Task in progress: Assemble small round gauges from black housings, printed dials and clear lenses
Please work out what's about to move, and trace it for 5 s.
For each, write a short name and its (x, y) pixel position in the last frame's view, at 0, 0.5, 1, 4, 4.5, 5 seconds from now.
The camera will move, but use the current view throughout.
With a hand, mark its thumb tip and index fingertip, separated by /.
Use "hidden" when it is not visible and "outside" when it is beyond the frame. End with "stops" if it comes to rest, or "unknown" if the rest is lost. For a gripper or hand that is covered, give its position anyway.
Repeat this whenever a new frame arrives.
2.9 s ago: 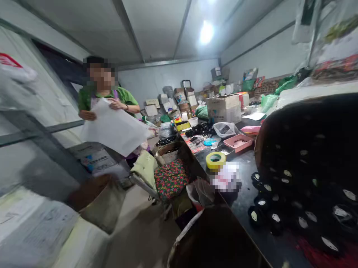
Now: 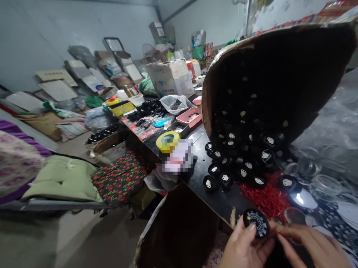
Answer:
black round gauge housing: (256, 223) (264, 236) (276, 225) hidden hidden outside
black printed dial: (256, 224) (264, 237) (278, 226) hidden hidden hidden
left hand: (253, 221)/(256, 216) (258, 236)/(258, 218) (280, 233)/(276, 219) unknown

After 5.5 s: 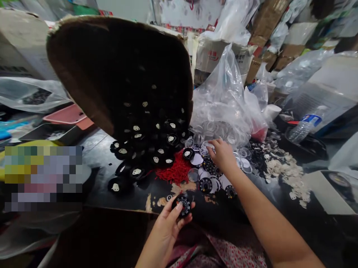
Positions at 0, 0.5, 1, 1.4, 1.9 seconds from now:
black round gauge housing: (182, 206) (182, 196) (176, 198) (174, 204) (142, 219)
black printed dial: (182, 207) (182, 196) (176, 198) hidden hidden
clear round lens: hidden (210, 149) (175, 195) (175, 201) hidden
left hand: (182, 203)/(183, 198) (174, 193)/(183, 192) (179, 197)/(181, 186) (181, 208)/(181, 192) (153, 226)/(153, 199)
right hand: (209, 150)/(208, 146) (211, 148)/(209, 144) (184, 194)/(174, 188) (179, 184)/(181, 200) (143, 200)/(151, 209)

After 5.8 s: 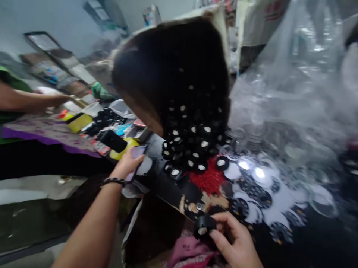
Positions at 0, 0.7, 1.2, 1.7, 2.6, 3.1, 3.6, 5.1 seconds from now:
black round gauge housing: (204, 226) (244, 220) (225, 202) (210, 203) (218, 209) (218, 213) hidden (197, 198)
black printed dial: hidden hidden (254, 205) (230, 205) (220, 213) (220, 214) hidden (196, 198)
right hand: (209, 228)/(208, 223) (261, 231)/(256, 229) (251, 204)/(250, 196) (239, 204)/(238, 201) (223, 209)/(230, 219) (224, 214)/(229, 212) outside (211, 212)/(209, 215)

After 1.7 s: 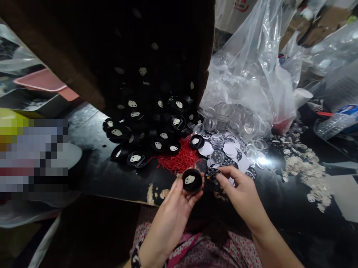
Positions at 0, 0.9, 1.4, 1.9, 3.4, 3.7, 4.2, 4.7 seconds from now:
black round gauge housing: (191, 180) (200, 184) (201, 187) hidden (174, 180) (189, 183) (186, 188) (189, 189)
black printed dial: (213, 175) (203, 186) (202, 188) hidden (175, 179) (190, 183) hidden hidden
left hand: (181, 176)/(192, 173) (195, 187)/(196, 178) (201, 189)/(197, 182) unknown
right hand: (223, 171)/(219, 170) (207, 181)/(213, 188) (206, 186)/(210, 183) (262, 210)/(256, 210) (197, 186)/(194, 190) (198, 186)/(195, 192) unknown

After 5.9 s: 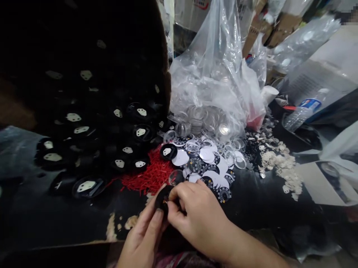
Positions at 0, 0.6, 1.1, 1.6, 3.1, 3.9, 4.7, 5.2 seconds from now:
black round gauge housing: (165, 199) (173, 201) (172, 204) (151, 231) hidden hidden hidden hidden
black round gauge housing: (88, 188) (88, 188) (88, 188) (88, 188) (164, 209) (176, 197) (175, 218) (154, 218)
black printed dial: hidden hidden hidden hidden (203, 185) (178, 200) (176, 219) (153, 219)
clear round lens: hidden (225, 152) (172, 202) hidden hidden hidden hidden hidden
left hand: (161, 212)/(161, 199) (162, 199)/(171, 197) (172, 202)/(176, 188) (152, 239)/(156, 216) (150, 205)/(167, 195) (168, 202)/(172, 188) (176, 221)/(179, 205) (150, 217)/(156, 206)
right hand: (172, 202)/(171, 207) (221, 151)/(219, 147) (181, 207)/(172, 202) (158, 207)/(159, 222) (202, 181)/(207, 191) (186, 195)/(177, 190) (182, 218)/(178, 207) (186, 191)/(189, 193)

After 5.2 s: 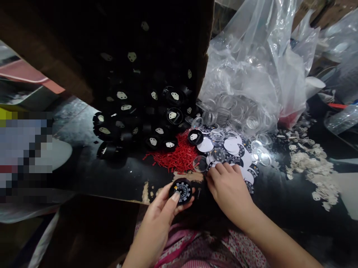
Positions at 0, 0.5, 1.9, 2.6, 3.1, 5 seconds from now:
black round gauge housing: (181, 191) (181, 183) (197, 185) (206, 181) (217, 184) outside
black printed dial: (182, 192) (182, 184) (196, 187) (201, 185) (212, 184) hidden
red gauge needle: hidden hidden (197, 192) (204, 184) (211, 183) hidden
left hand: (180, 189)/(183, 182) (178, 183)/(180, 170) (195, 190)/(195, 177) (198, 186)/(197, 176) (203, 181)/(210, 178) (108, 246)/(111, 224)
right hand: (209, 175)/(211, 177) (204, 184)/(205, 190) (202, 192)/(207, 201) (214, 181)/(213, 185) (252, 162)/(251, 151) unknown

